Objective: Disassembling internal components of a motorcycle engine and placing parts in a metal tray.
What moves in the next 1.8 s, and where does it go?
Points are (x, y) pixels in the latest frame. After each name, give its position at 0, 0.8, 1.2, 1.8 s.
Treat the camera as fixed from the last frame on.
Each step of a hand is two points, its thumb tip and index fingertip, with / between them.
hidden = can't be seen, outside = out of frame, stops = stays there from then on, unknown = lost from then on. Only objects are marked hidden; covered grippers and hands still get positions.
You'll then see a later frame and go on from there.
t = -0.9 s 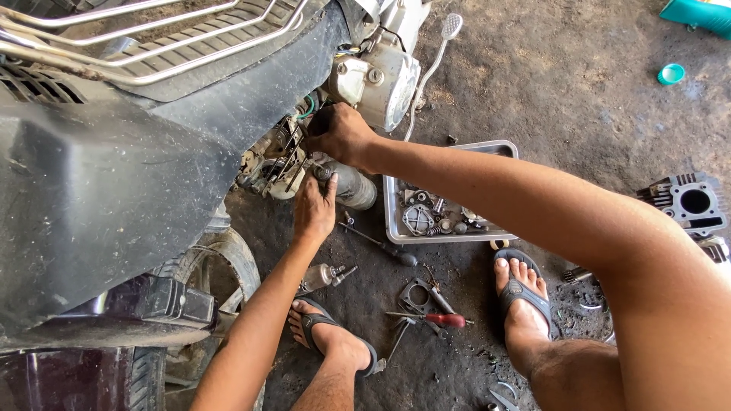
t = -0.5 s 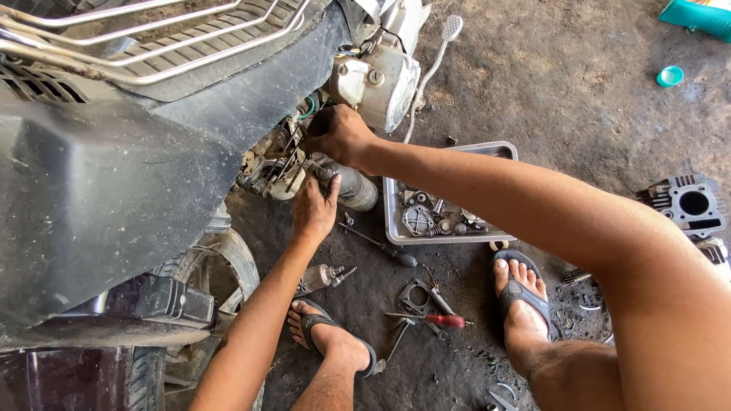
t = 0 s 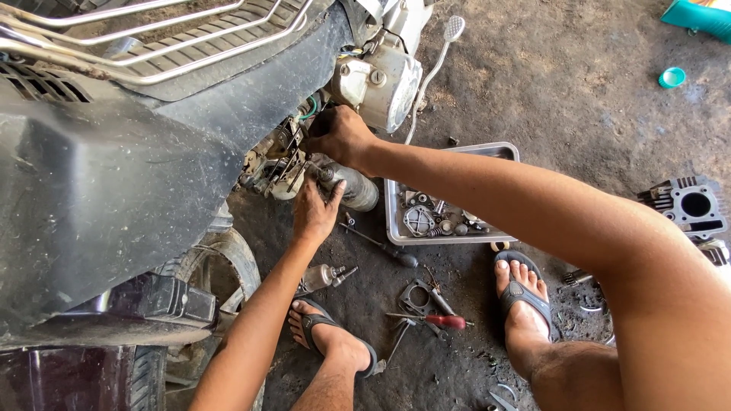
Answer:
left hand: (339, 186)/(317, 176) (251, 209)/(240, 208) (261, 180)/(253, 183) (257, 165)/(250, 164)
right hand: (298, 150)/(306, 142) (302, 148)/(305, 142) (301, 137)/(305, 143) (302, 134)/(306, 136)

